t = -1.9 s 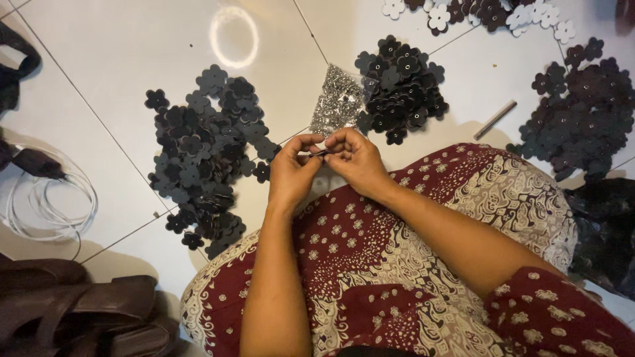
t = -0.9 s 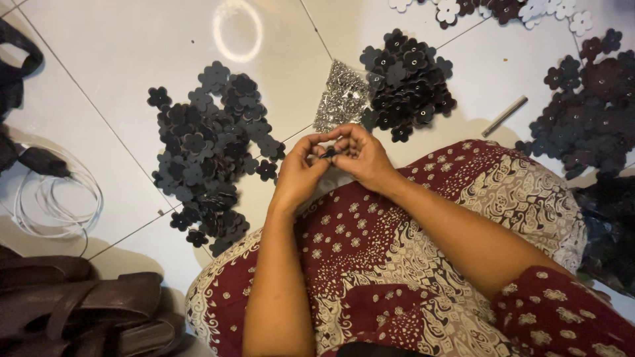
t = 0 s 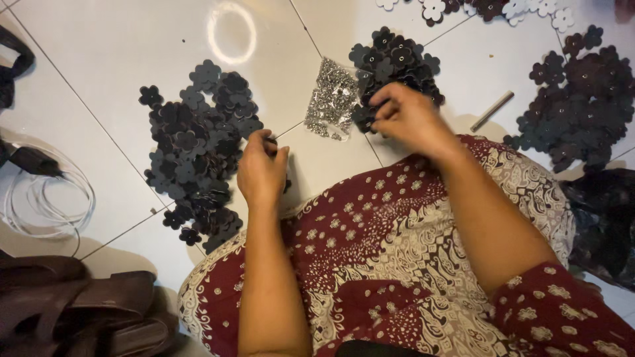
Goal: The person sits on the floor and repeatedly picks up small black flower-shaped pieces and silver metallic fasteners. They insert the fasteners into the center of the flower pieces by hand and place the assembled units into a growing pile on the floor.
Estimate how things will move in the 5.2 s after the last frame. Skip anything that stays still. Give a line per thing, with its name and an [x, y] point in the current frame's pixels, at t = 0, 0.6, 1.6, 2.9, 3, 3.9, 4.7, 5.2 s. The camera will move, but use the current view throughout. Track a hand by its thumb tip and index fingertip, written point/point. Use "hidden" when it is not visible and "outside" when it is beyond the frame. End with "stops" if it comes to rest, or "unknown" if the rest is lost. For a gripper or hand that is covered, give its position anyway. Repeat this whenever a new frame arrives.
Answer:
black flower-shaped piece: hidden hidden [259, 158] [299, 142] [304, 142] [321, 145] [330, 146] [322, 153]
small silver fastener: hidden hidden hidden [330, 156] [325, 153] [322, 148] [332, 142] hidden
left hand: [285, 152]/[267, 136] [294, 164]/[278, 149] [284, 171]/[261, 158] [296, 149]/[302, 133] [303, 147]/[306, 135] [317, 152]/[317, 141] [325, 156]/[325, 146] [321, 160]/[314, 140]
right hand: [376, 127]/[374, 105] [345, 136]/[346, 131] [324, 128]/[328, 127] [334, 158]/[331, 151] [333, 154]/[329, 148] [330, 154]/[328, 148] [332, 149]/[335, 137] [330, 156]/[327, 141]

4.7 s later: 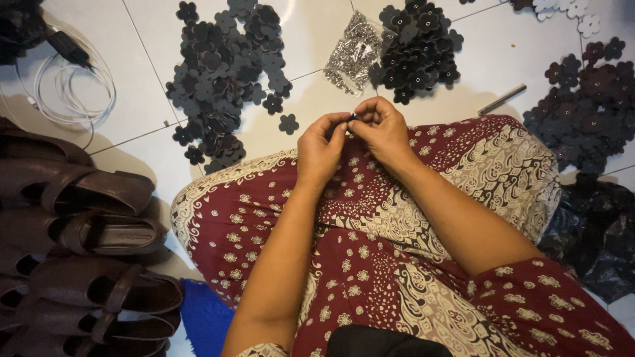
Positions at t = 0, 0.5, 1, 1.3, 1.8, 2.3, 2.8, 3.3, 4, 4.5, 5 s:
black flower-shaped piece: [350, 118] [341, 124] [339, 133] [336, 133] [350, 118] [386, 82] hidden hidden hidden hidden hidden
black flower-shaped piece: [288, 124] [288, 124] [288, 124] [288, 124] [288, 124] [283, 121] [297, 123] [312, 124] [311, 118] [314, 115] [315, 116]
small silver fastener: hidden hidden hidden hidden hidden hidden hidden hidden [347, 89] [322, 113] [322, 112]
left hand: [344, 125]/[346, 116] [339, 131]/[336, 110] [339, 138]/[337, 116] [336, 138]/[335, 116] [331, 127]/[324, 115] [291, 125]/[270, 115] [304, 125]/[296, 121] [315, 124]/[309, 119] [308, 117]/[305, 109] [311, 117]/[310, 105] [308, 111]/[310, 104]
right hand: [352, 122]/[357, 111] [348, 129]/[348, 114] [345, 134]/[344, 117] [342, 135]/[342, 118] [355, 119]/[356, 99] [382, 92]/[385, 75] [347, 96]/[346, 89] [342, 96]/[345, 92] [348, 89]/[350, 85] [325, 114]/[322, 109] [325, 114]/[324, 108]

